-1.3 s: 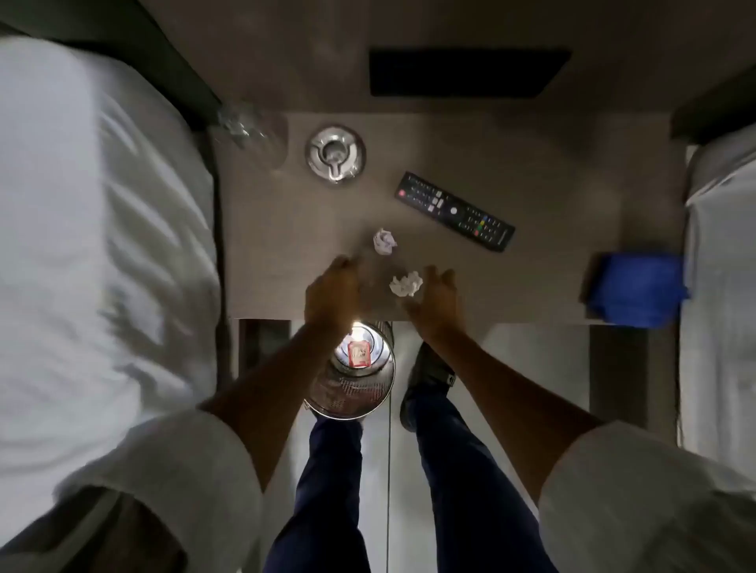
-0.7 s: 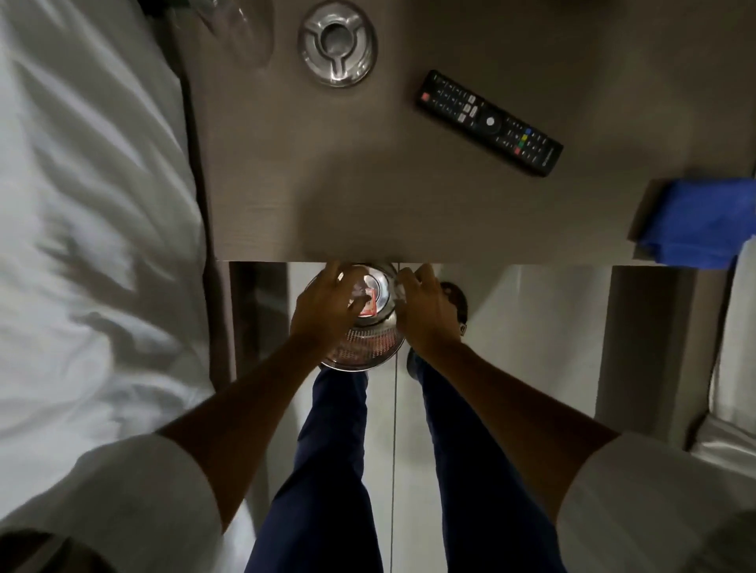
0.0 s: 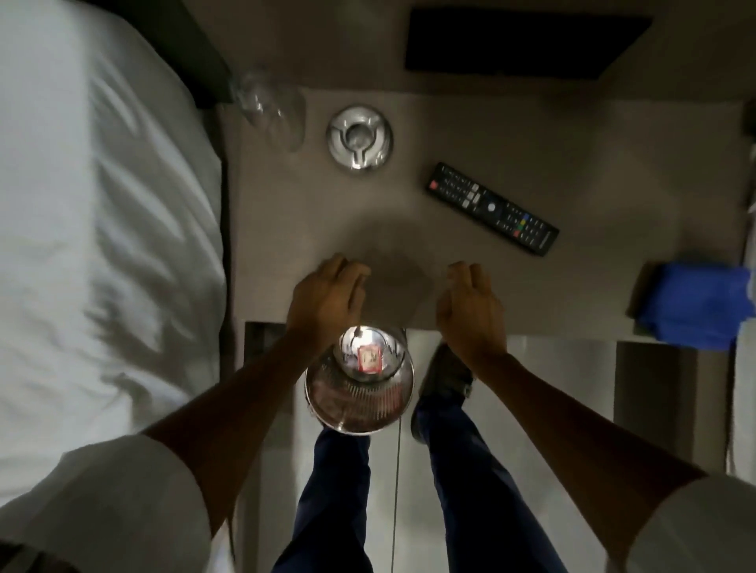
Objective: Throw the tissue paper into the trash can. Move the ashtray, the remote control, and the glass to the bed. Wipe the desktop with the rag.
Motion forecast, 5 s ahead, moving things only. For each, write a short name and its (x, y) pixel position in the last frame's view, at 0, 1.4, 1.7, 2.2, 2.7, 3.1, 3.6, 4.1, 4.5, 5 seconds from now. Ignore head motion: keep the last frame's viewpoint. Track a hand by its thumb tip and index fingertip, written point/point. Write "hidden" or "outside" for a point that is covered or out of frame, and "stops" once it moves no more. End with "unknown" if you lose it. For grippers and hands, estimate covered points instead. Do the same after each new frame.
round metal ashtray: (359, 138) (188, 263) outside outside outside outside outside hidden hidden hidden
black remote control: (493, 208) (285, 206) outside outside stops
clear drinking glass: (269, 110) (269, 110) (269, 110) (269, 110) (275, 130) (93, 97) outside stops
blue rag: (697, 305) (697, 305) (697, 305) (697, 305) (697, 305) (697, 305) (697, 305) (697, 305) (694, 296) (514, 297)
left hand: (358, 282)/(360, 274) (215, 296)/(120, 239) outside outside (108, 195)/(74, 138) outside outside (421, 295)/(412, 266) (447, 262)/(430, 224) (445, 263)/(428, 223)
right hand: (447, 294)/(448, 274) (266, 287)/(291, 238) outside (7, 242)/(20, 209) (261, 131)/(250, 98) outside/(14, 75) outside/(13, 183) (521, 313)/(538, 287) (655, 293)/(693, 272) (497, 319)/(516, 281)

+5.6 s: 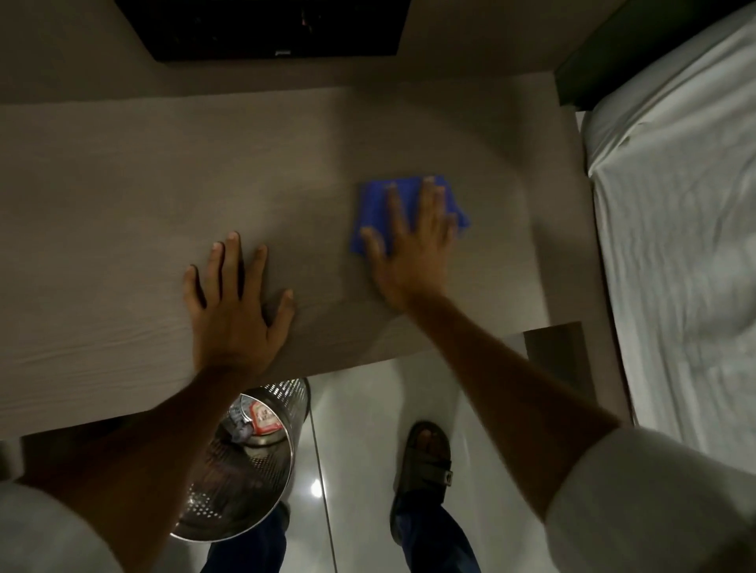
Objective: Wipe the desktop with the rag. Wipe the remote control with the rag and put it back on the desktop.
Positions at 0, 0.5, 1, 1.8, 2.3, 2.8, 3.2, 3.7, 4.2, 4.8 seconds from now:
blue rag: (408, 215) (532, 163) (355, 189) (253, 130) outside (351, 183) outside (250, 327) (174, 394) outside
left hand: (286, 291)/(255, 248) (286, 291)/(253, 247) (283, 291)/(254, 248) (240, 302)/(230, 265) (105, 357)/(71, 309) (92, 346)/(57, 300) (35, 421)/outside (127, 445)/(100, 388) (4, 554)/outside outside
right hand: (369, 231)/(394, 188) (509, 169)/(533, 138) (354, 214)/(362, 173) (264, 162)/(271, 113) (10, 233)/outside (348, 204)/(381, 168) (44, 285)/(43, 229) (266, 341)/(286, 292) (237, 399)/(214, 338) (51, 443)/(75, 399)

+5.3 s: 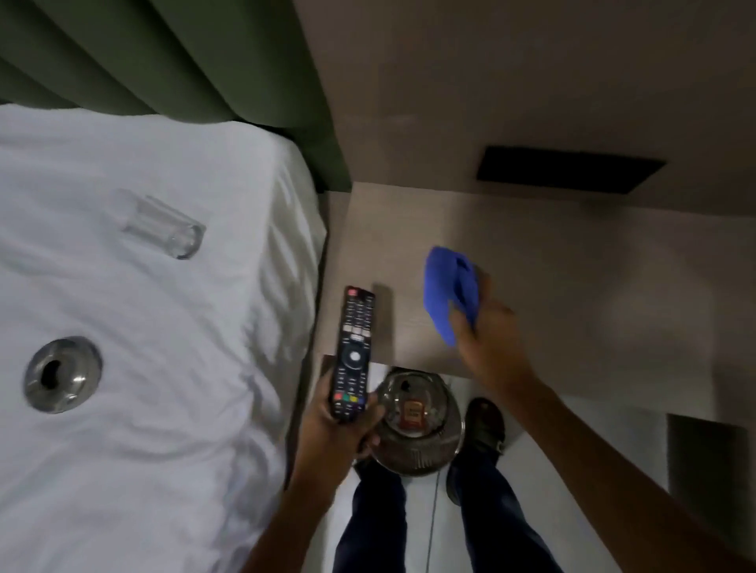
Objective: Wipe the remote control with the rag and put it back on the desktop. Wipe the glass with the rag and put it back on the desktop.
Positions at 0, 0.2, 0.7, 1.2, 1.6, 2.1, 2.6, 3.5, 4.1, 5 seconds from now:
black remote control: (353, 353) (443, 349) (506, 293) (520, 312) (522, 306) stops
clear drinking glass: (162, 226) (162, 226) hidden hidden hidden hidden (198, 266) (325, 267) (403, 268) (376, 200)
blue rag: (450, 292) (454, 283) (533, 336) (579, 349) (578, 350) (393, 301) (225, 261) (363, 302) (454, 292) (448, 291)
left hand: (380, 410)/(363, 381) (444, 361)/(445, 370) (488, 301)/(503, 314) (511, 326)/(510, 334) (477, 319)/(476, 312) (182, 217)/(157, 156) (207, 293)/(205, 249) (351, 333)/(340, 306) (422, 283)/(408, 294) (360, 245)/(336, 213)
right hand: (455, 305)/(466, 264) (472, 312)/(472, 266) (528, 367)/(520, 328) (589, 376)/(582, 343) (582, 357)/(577, 339) (389, 311)/(402, 280) (239, 292)/(227, 250) (329, 310)/(333, 281) (460, 262)/(457, 267) (453, 283)/(453, 266)

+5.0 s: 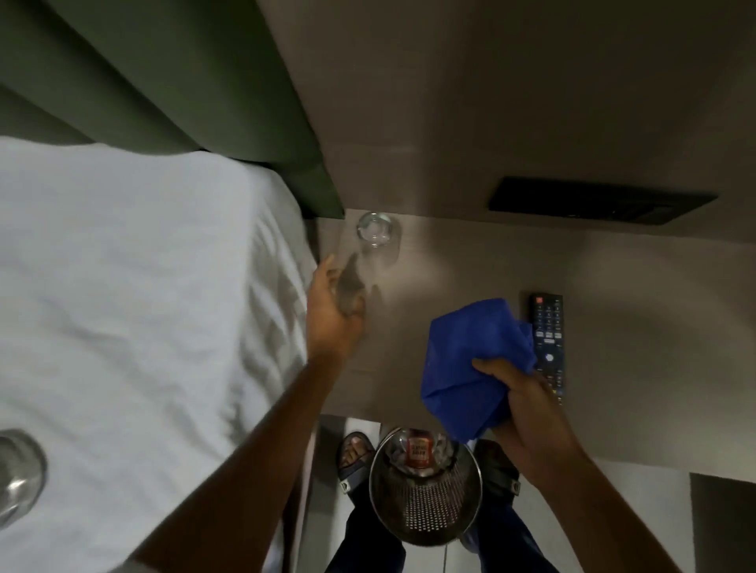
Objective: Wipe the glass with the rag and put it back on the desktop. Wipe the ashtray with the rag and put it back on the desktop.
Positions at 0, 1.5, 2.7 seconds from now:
round metal ashtray: (14, 476) (249, 367) (460, 262)
blue rag: (475, 366) (274, 386) (603, 405)
left hand: (362, 296)/(332, 258) (211, 406)/(235, 375) (446, 266)/(421, 257)
right hand: (481, 359)/(477, 332) (278, 444)/(255, 374) (616, 421)/(624, 402)

